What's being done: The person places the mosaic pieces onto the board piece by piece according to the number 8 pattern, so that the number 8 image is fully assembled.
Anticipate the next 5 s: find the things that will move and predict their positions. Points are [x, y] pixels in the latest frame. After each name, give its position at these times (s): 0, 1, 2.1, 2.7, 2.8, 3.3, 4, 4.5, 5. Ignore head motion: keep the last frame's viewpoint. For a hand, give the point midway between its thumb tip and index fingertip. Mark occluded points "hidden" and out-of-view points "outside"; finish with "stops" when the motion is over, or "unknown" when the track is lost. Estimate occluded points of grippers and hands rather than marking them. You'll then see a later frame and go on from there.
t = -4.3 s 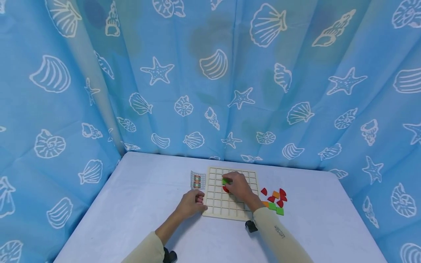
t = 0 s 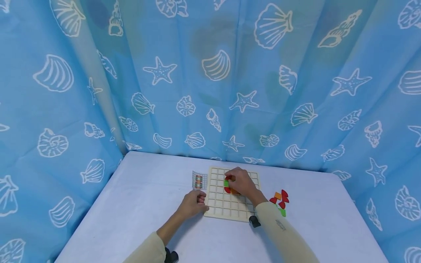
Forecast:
orange square mosaic tile: [278, 195] [278, 195] hidden hidden [279, 195] [278, 195] [269, 192] [248, 192] [236, 197]
right hand: [229, 176] [228, 176] [260, 180] [274, 192] [274, 192] [276, 193] [268, 189] [248, 190] [237, 194]

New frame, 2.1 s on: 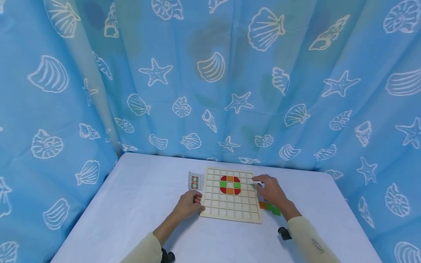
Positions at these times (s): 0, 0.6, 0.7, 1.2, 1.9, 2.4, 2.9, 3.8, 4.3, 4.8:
orange square mosaic tile: hidden hidden [273, 194] [273, 194] [264, 191] [244, 192] [232, 196] stops
right hand: [255, 180] [269, 191] [269, 192] [271, 192] [263, 188] [244, 189] [232, 194] [228, 193] [236, 190] [262, 192]

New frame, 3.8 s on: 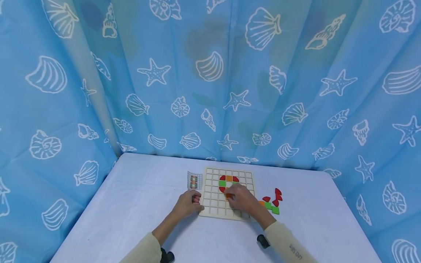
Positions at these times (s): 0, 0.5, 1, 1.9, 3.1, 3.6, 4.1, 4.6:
red quarter-circle mosaic tile: [266, 199] [266, 199] [267, 198] [267, 196] [238, 194] [236, 197] stops
right hand: [227, 193] [235, 189] [260, 192] [264, 194] [236, 192] [234, 194] [235, 194] [252, 194]

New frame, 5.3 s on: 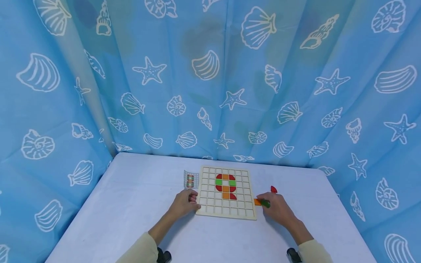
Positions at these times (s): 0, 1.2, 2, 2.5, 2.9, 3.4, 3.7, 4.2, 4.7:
green square mosaic tile: [264, 202] [247, 197] [234, 203] stops
right hand: [259, 199] [246, 194] [233, 200] [232, 199] [231, 199] [247, 190] [263, 191] [268, 198] [269, 197]

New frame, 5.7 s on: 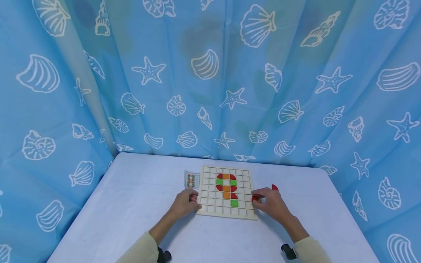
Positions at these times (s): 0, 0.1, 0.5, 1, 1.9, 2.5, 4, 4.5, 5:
red quarter-circle mosaic tile: [255, 198] [251, 200] [237, 207] [235, 210] stops
right hand: [253, 196] [248, 197] [235, 205] [232, 206] [234, 200] [235, 196] [257, 199] stops

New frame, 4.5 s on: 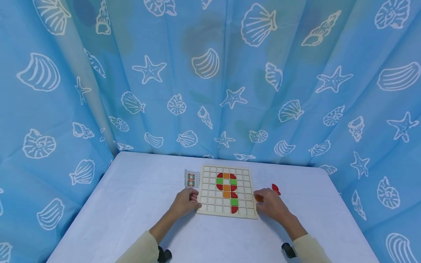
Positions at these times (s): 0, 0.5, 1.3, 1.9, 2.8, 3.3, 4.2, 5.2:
orange square mosaic tile: [259, 198] [260, 198] [236, 203] [227, 207] stops
right hand: [255, 197] [257, 195] [234, 199] [226, 203] [227, 204] [267, 182] stops

